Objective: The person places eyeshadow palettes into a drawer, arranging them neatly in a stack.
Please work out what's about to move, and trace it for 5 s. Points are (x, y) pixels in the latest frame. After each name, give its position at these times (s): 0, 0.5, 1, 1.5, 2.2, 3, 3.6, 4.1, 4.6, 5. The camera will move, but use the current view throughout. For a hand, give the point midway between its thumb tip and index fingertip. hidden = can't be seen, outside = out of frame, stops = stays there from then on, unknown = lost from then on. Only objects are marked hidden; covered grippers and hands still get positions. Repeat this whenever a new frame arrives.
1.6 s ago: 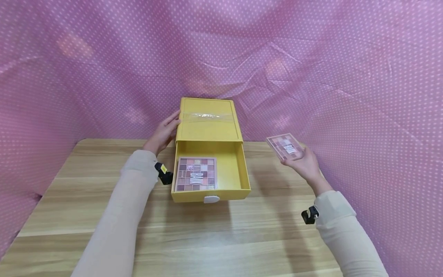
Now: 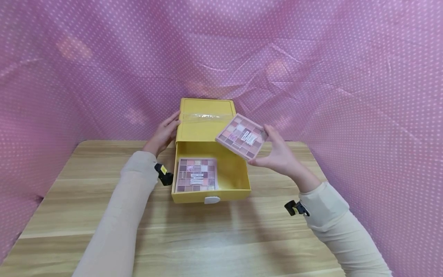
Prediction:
pink eyeshadow palette with BACK lettering: (242, 138) (219, 157) (207, 169) (202, 171) (197, 175) (192, 172) stops
right hand: (251, 144) (232, 161) (220, 169) (213, 168) (208, 174) (204, 166) (192, 183) (186, 223) (199, 210) (199, 205)

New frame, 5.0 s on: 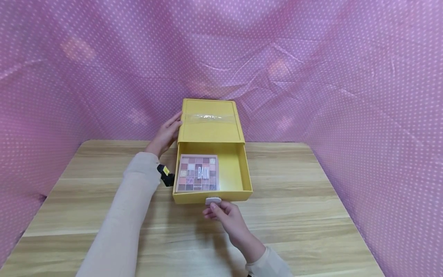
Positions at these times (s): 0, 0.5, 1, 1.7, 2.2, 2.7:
pink eyeshadow palette with BACK lettering: (198, 172) (198, 172) (198, 167) (199, 154) (199, 147) hidden
yellow drawer with white handle: (213, 174) (213, 173) (214, 169) (213, 161) (212, 156) (212, 156)
right hand: (206, 205) (207, 203) (207, 197) (207, 179) (207, 168) (206, 161)

